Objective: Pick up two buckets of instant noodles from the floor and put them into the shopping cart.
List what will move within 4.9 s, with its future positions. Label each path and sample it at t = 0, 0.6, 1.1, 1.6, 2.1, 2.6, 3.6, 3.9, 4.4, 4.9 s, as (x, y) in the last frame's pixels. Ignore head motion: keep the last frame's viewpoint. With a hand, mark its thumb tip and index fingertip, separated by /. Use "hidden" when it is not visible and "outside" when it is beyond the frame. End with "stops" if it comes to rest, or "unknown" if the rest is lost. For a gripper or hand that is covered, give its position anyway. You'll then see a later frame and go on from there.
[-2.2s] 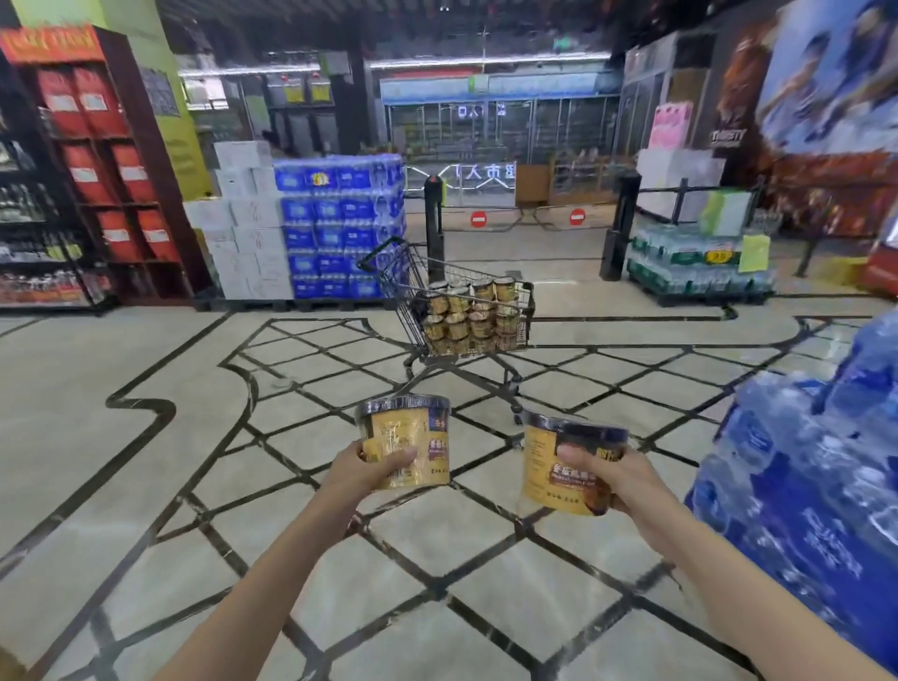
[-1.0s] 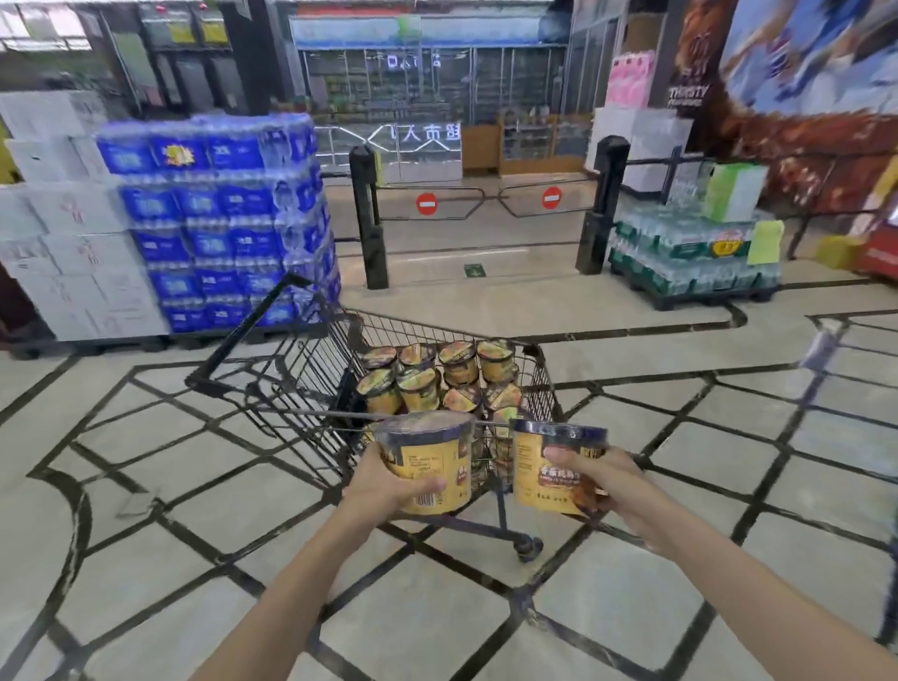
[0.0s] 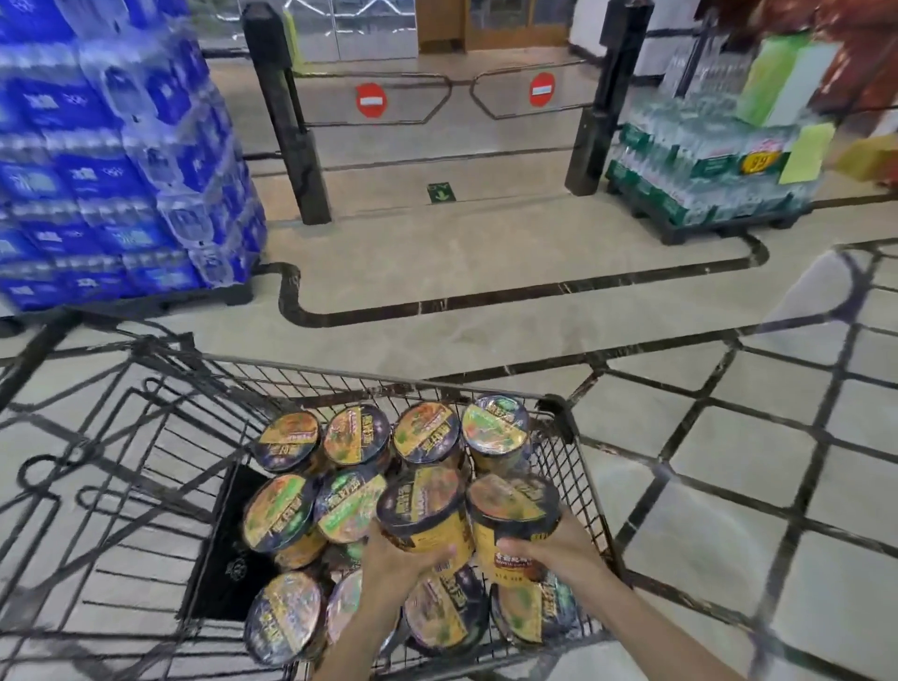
yellow instant noodle bucket with dark lid: (425, 518) (434, 507) (436, 501) (431, 509) (431, 509) hidden hidden hidden hidden hidden
yellow instant noodle bucket with orange-pictured lid: (512, 522) (515, 502) (515, 495) (508, 497) (508, 497) hidden hidden hidden hidden hidden
left hand: (465, 548)/(395, 513) (473, 541)/(409, 508) (467, 533)/(405, 501) (467, 574)/(414, 536) (584, 380)/(587, 320) unknown
right hand: (495, 558)/(521, 505) (497, 556)/(527, 494) (497, 542)/(533, 482) (518, 534)/(558, 482) (693, 449)/(726, 374) unknown

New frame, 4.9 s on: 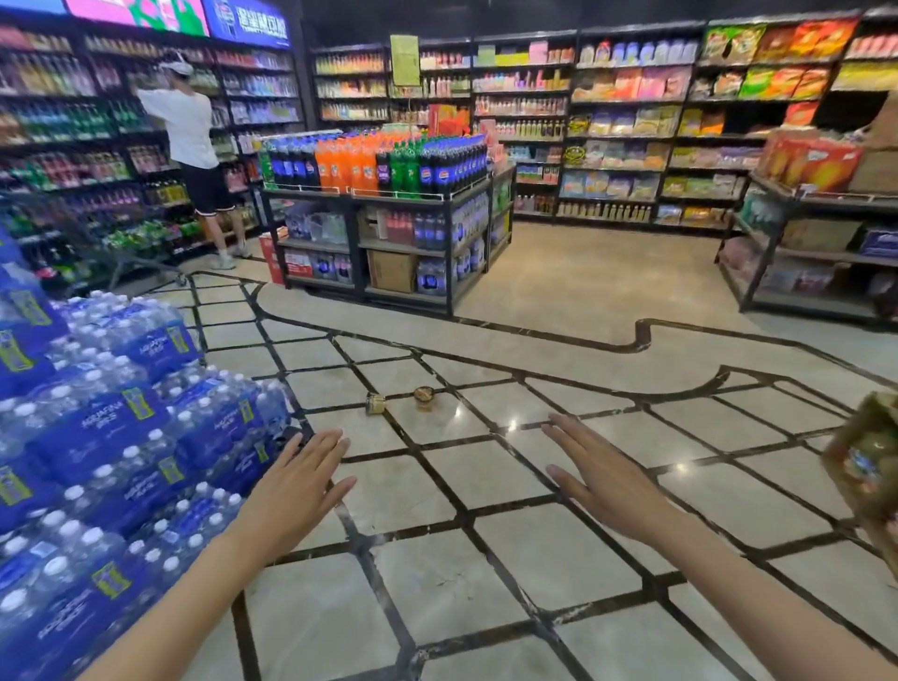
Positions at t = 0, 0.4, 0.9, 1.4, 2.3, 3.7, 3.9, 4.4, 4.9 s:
yellow instant noodle bucket with green badge: (376, 403) (376, 403) (376, 403) (376, 403) (373, 402) (361, 331) (347, 290) (317, 244) (288, 239)
yellow instant noodle bucket with brown label: (424, 397) (424, 397) (424, 397) (424, 397) (423, 396) (400, 323) (388, 285) (368, 236) (308, 226)
left hand: (356, 472)/(334, 468) (373, 332)/(360, 334) (374, 300)/(365, 294) (369, 301)/(357, 309) (376, 396)/(370, 409) (366, 326)/(358, 332) (353, 286)/(346, 291) (326, 237)/(315, 250) (301, 227)/(279, 254)
right hand: (548, 462)/(545, 418) (487, 337)/(488, 316) (458, 293)/(461, 280) (435, 303)/(442, 294) (419, 407)/(428, 394) (396, 321)/(398, 320) (383, 282)/(385, 283) (367, 224)/(360, 237) (308, 216)/(299, 231)

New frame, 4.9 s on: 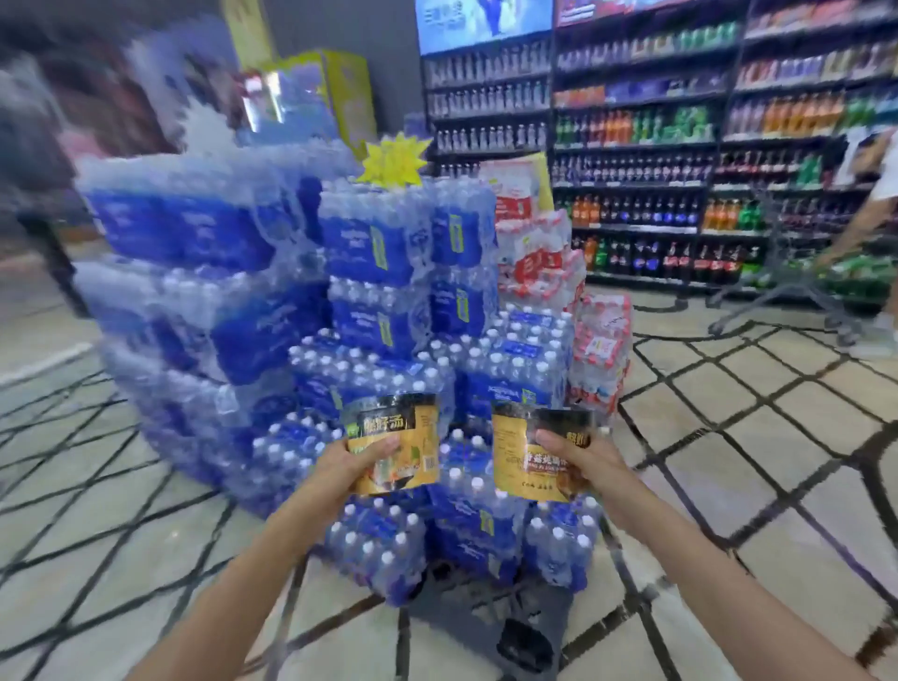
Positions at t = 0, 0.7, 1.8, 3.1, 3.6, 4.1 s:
yellow instant noodle bucket with green badge: (393, 442) outside outside outside outside outside
yellow instant noodle bucket with brown label: (542, 451) outside outside outside outside outside
left hand: (408, 448)/(397, 446) outside outside outside outside outside
right hand: (530, 437)/(537, 443) outside outside outside outside outside

